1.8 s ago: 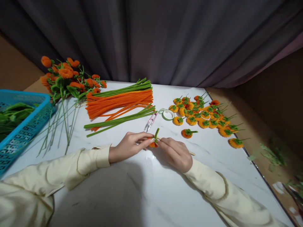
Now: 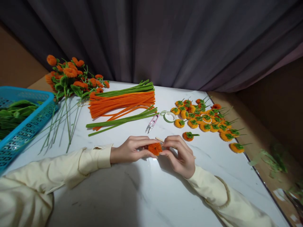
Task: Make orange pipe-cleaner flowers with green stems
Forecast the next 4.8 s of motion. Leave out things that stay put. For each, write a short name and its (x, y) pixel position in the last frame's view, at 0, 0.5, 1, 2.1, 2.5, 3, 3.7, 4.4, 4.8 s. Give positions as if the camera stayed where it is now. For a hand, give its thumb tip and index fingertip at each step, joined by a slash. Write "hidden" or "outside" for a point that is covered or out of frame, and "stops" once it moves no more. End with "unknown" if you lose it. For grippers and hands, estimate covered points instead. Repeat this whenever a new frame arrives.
left hand: (155, 154)/(163, 143) (154, 158)/(163, 148) (156, 157)/(160, 145) (156, 160)/(163, 145) (156, 161)/(164, 147) (157, 162)/(164, 151) (157, 166)/(160, 152) (156, 162)/(160, 149) (155, 161)/(161, 147)
right hand: (163, 149)/(162, 148) (159, 151)/(161, 156) (163, 152)/(164, 142) (165, 152)/(159, 153) (167, 156)/(158, 155) (165, 157)/(157, 157) (164, 157)/(159, 158) (165, 156)/(158, 155) (166, 157)/(158, 154)

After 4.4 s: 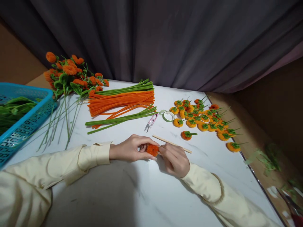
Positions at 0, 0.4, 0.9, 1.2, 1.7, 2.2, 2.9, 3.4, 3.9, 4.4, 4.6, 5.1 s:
orange pipe-cleaner flower with green stem: (152, 150) (153, 150) (153, 170) (153, 173) (155, 165) (156, 168) (156, 165) (155, 159) (154, 142) (156, 150) (155, 151) (157, 153)
left hand: (155, 160)/(159, 147) (154, 159)/(160, 145) (151, 172)/(164, 166) (150, 173)/(165, 169) (156, 178)/(163, 157) (153, 171)/(162, 164) (157, 173)/(165, 161) (156, 167)/(163, 154) (152, 136)/(161, 139) (158, 144)/(162, 148) (159, 145)/(162, 150) (160, 150)/(163, 148)
right hand: (164, 153)/(156, 153) (165, 154)/(157, 152) (166, 175)/(157, 175) (167, 178)/(158, 180) (172, 172)/(160, 172) (173, 175)/(159, 174) (171, 172)/(159, 170) (170, 165)/(163, 162) (172, 162)/(166, 157) (167, 157)/(160, 148) (163, 157)/(159, 146) (162, 157)/(159, 151)

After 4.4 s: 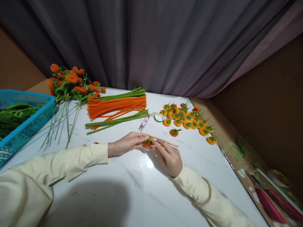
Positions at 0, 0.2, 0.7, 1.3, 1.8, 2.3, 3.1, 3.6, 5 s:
orange pipe-cleaner flower with green stem: (148, 143) (148, 144) (149, 145) (156, 145) (188, 157) (193, 136) (204, 146) (182, 176) (169, 182)
left hand: (150, 138)/(154, 141) (150, 138)/(154, 143) (152, 141)/(155, 142) (160, 142)/(160, 140) (196, 157)/(195, 154) (197, 136)/(199, 133) (219, 148)/(209, 149) (183, 170)/(183, 167) (168, 183)/(162, 183)
right hand: (157, 148)/(152, 141) (154, 148)/(151, 140) (154, 148)/(151, 144) (189, 173)/(184, 158) outside/(228, 225) outside/(229, 225) (234, 226)/(227, 213) (189, 192)/(191, 176) (177, 191)/(172, 183)

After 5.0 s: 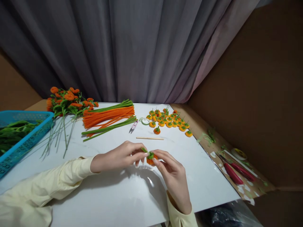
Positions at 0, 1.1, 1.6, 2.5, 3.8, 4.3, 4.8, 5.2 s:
orange pipe-cleaner flower with green stem: (151, 159) (154, 159) (170, 142) (172, 132) stops
orange pipe cleaner: hidden hidden hidden hidden hidden (112, 106) (96, 101) (107, 165)
orange pipe cleaner: hidden hidden hidden hidden hidden (112, 106) (97, 99) (109, 159)
left hand: (148, 155)/(146, 160) (151, 162)/(155, 157) (172, 143)/(171, 141) (126, 154)/(120, 161) (113, 122)/(114, 119) (108, 108)/(110, 107) (96, 106)/(103, 110) (105, 164)/(106, 173)
right hand: (155, 160)/(151, 156) (159, 161)/(155, 157) (186, 157)/(184, 152) (184, 159)/(180, 162) unknown

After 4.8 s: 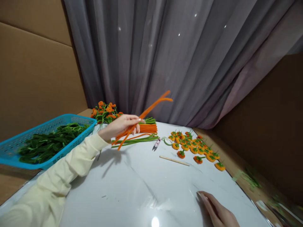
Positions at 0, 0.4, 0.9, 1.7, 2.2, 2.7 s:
orange pipe cleaner: (141, 117) (143, 177) (121, 192) (94, 182) (91, 191) (88, 193)
orange pipe cleaner: (142, 116) (145, 171) (126, 189) (159, 185) (162, 188) (163, 189)
left hand: (141, 121)/(143, 125) (143, 176)/(141, 186) (144, 151)/(143, 158) (140, 159)/(135, 167) (139, 167)/(134, 175) (138, 168)/(134, 177)
right hand: (200, 196)/(195, 193) (163, 181)/(153, 160) (132, 157)/(133, 165) (143, 164)/(139, 167) (140, 165)/(141, 175) (140, 166)/(140, 175)

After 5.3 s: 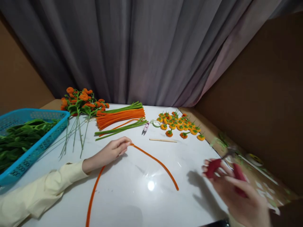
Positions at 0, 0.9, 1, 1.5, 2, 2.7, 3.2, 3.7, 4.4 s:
orange pipe cleaner: (97, 181) (96, 190) (97, 190) (96, 191) stops
red-handled pliers: (226, 166) (151, 178) stops
left hand: (130, 143)/(131, 147) (138, 151)/(136, 159) (139, 150)/(136, 158) (140, 151)/(136, 161) stops
right hand: (224, 175)/(211, 163) (140, 178)/(148, 175) (140, 178)/(148, 174) (142, 177)/(149, 172) stops

